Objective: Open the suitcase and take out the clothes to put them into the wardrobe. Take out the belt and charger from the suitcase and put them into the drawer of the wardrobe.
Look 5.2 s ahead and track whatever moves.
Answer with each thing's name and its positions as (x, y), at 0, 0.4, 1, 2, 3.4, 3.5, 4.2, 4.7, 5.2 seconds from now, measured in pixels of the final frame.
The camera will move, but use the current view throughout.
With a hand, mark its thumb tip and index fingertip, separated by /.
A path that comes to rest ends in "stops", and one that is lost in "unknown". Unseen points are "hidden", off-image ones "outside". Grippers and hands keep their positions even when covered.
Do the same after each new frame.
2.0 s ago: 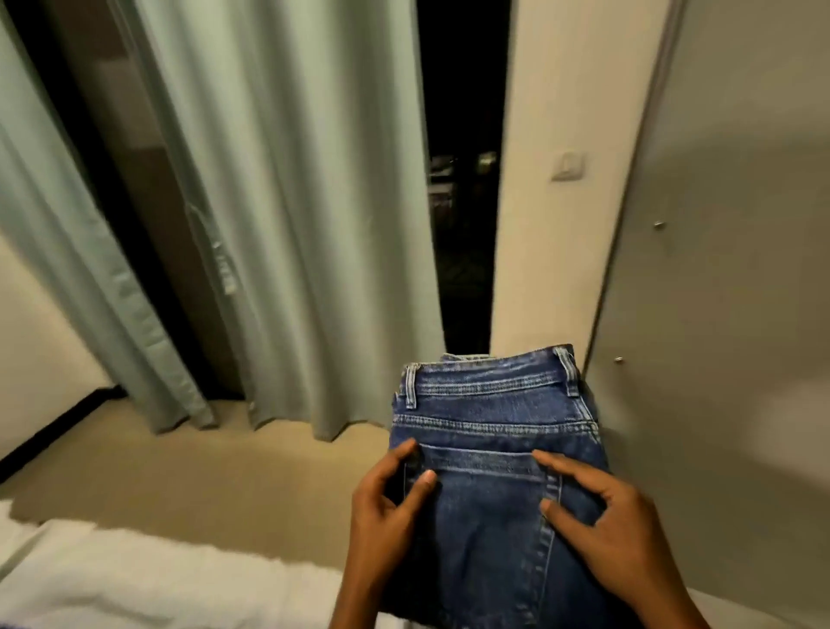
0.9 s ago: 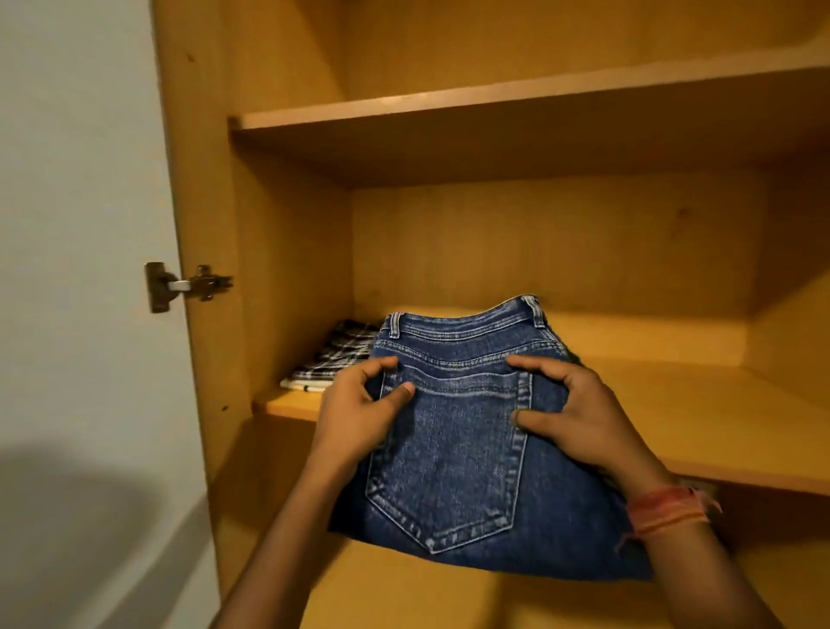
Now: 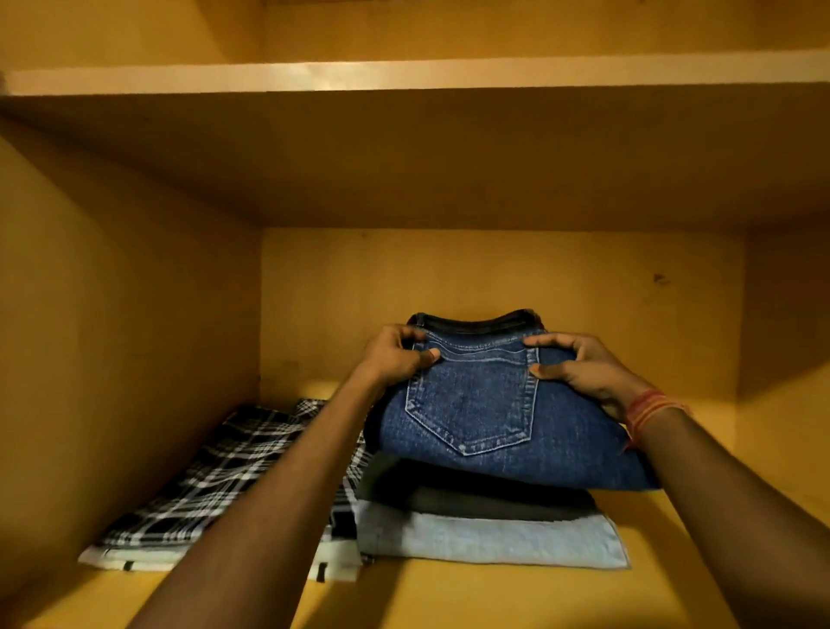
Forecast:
folded blue jeans: (490, 402) (467, 454) (468, 458) (468, 458) hidden hidden hidden hidden hidden
left hand: (437, 361)/(425, 349) (426, 424)/(418, 413) (451, 429)/(444, 418) (436, 443)/(417, 454) unknown
right hand: (528, 376)/(522, 351) (511, 436)/(505, 418) (452, 435)/(470, 415) (457, 439)/(470, 418) unknown

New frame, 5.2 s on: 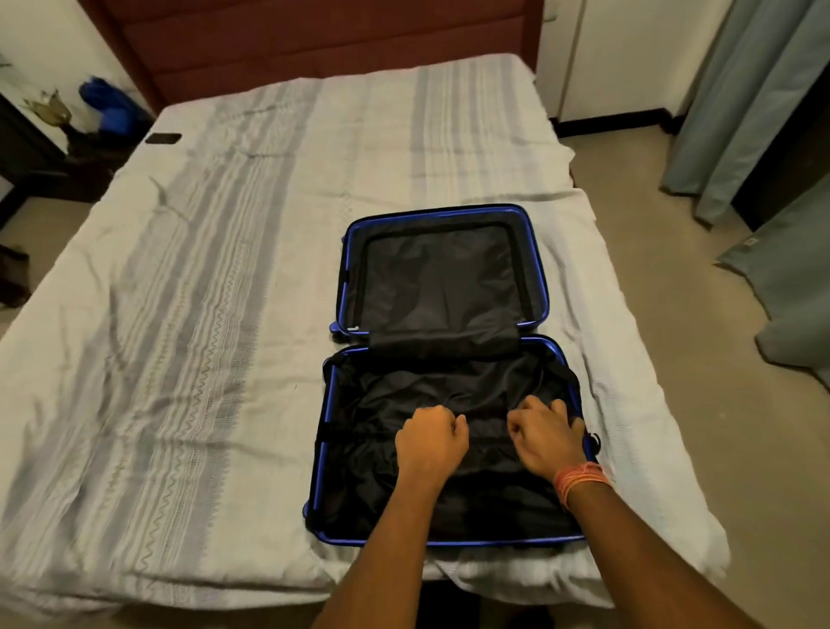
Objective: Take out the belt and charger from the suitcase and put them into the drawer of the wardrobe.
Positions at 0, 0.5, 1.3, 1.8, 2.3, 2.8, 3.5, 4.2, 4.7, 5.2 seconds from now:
black zippered suitcase divider flap: (441, 279) (441, 279) (441, 279) (441, 279) (441, 279) (441, 279) (446, 293) (448, 305) (438, 349) (428, 395)
left hand: (458, 410)/(443, 439) (389, 353)/(386, 366) (346, 278)/(341, 269) (348, 283)/(336, 273) (350, 281)/(339, 273) (368, 252)/(363, 242) (466, 235)/(463, 235) (444, 251)/(435, 264) unknown
right hand: (513, 424)/(509, 435) (458, 382)/(459, 385) (353, 321)/(353, 324) (358, 327)/(358, 322) (380, 285)/(374, 278) (391, 233)/(390, 231) (497, 234)/(495, 236) (531, 302)/(537, 306) (531, 324)/(536, 326) (489, 326)/(491, 320)

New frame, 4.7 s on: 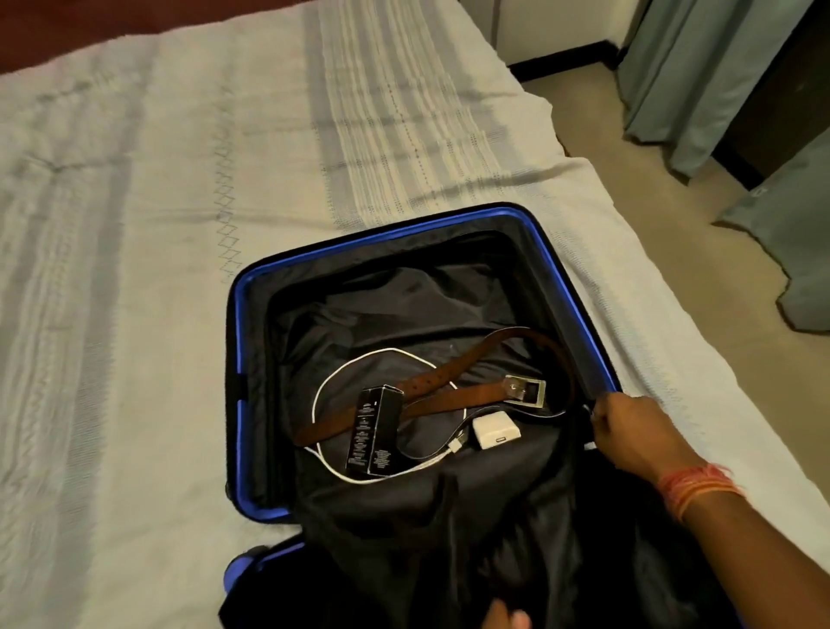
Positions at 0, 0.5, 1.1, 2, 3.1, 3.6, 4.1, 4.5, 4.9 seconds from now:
black zippered suitcase divider flap: (435, 491) (438, 594) (468, 566) (468, 566) (468, 566) (468, 566) hidden hidden hidden
brown leather belt: (456, 383) (456, 383) (456, 383) (451, 395) (615, 437) hidden hidden hidden hidden
right hand: (598, 431)/(603, 428) (529, 457)/(527, 438) (518, 444)/(512, 431) (517, 441)/(511, 431) outside unknown

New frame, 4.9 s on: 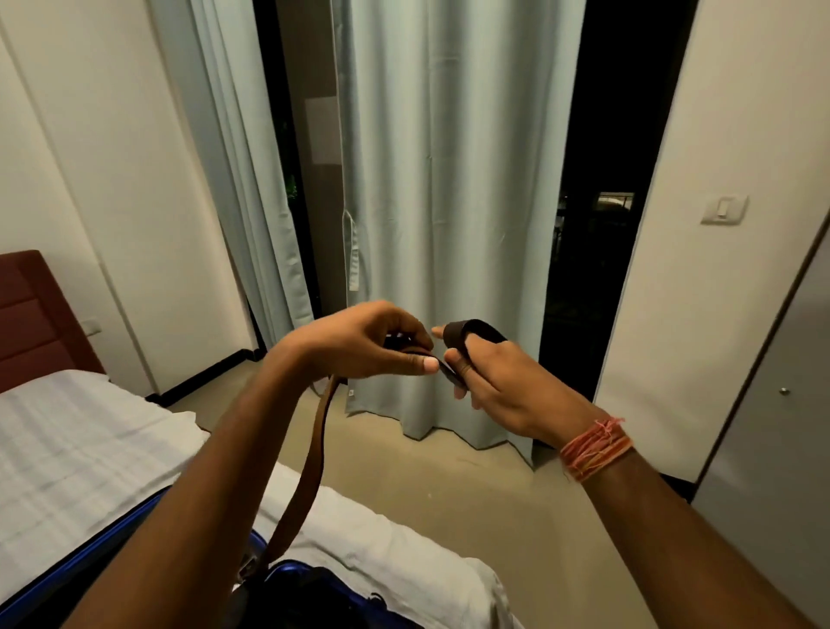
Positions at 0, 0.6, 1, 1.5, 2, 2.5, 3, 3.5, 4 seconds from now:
brown leather belt: (434, 357) (645, 411) (770, 409) (796, 346) (710, 380) (727, 444) (796, 390) (711, 454) (745, 462)
left hand: (444, 362)/(444, 359) (688, 362)/(639, 410) (770, 322)/(828, 378) (746, 385)/(751, 425) (692, 397)/(686, 379) (737, 407)/(727, 434) (737, 478)/(730, 492) (675, 441)/(685, 433) (712, 435)/(698, 478)
right hand: (450, 347)/(444, 347) (680, 387)/(626, 416) (826, 335)/(767, 378) (797, 280)/(770, 259) (699, 380)/(705, 400) (730, 401)/(661, 426) (803, 339)/(778, 306) (689, 458)/(727, 500) (801, 399)/(711, 428)

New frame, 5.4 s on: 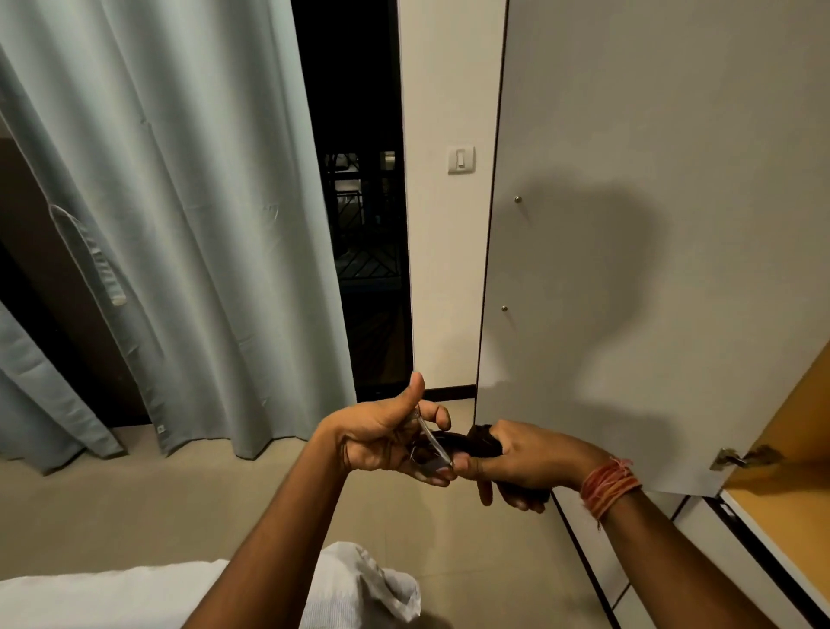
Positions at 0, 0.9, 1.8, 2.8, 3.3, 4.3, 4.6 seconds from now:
brown leather belt: (473, 451) (604, 516) outside outside outside outside outside
white wardrobe drawer with black handle: (752, 571) (752, 571) (752, 571) outside outside outside outside
left hand: (429, 386)/(451, 430) (590, 441)/(604, 460) outside outside outside outside outside
right hand: (452, 457)/(483, 492) (651, 439)/(617, 460) outside outside outside outside outside

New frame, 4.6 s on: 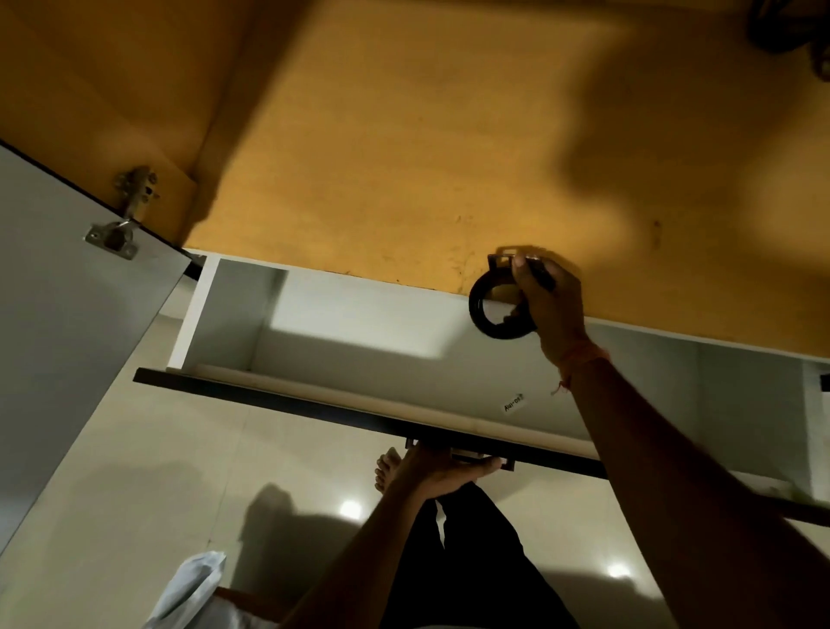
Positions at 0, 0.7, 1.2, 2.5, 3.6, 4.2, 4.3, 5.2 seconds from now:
brown leather belt: (506, 298) (517, 379) (519, 378) hidden hidden hidden hidden hidden
white wardrobe drawer with black handle: (464, 392) (487, 388) (487, 388) (487, 388) hidden hidden hidden hidden
left hand: (499, 460)/(465, 448) (497, 365)/(498, 364) (504, 364)/(499, 361) outside outside outside outside outside
right hand: (523, 268)/(515, 271) (527, 382)/(533, 353) (530, 383)/(548, 367) outside outside outside outside outside

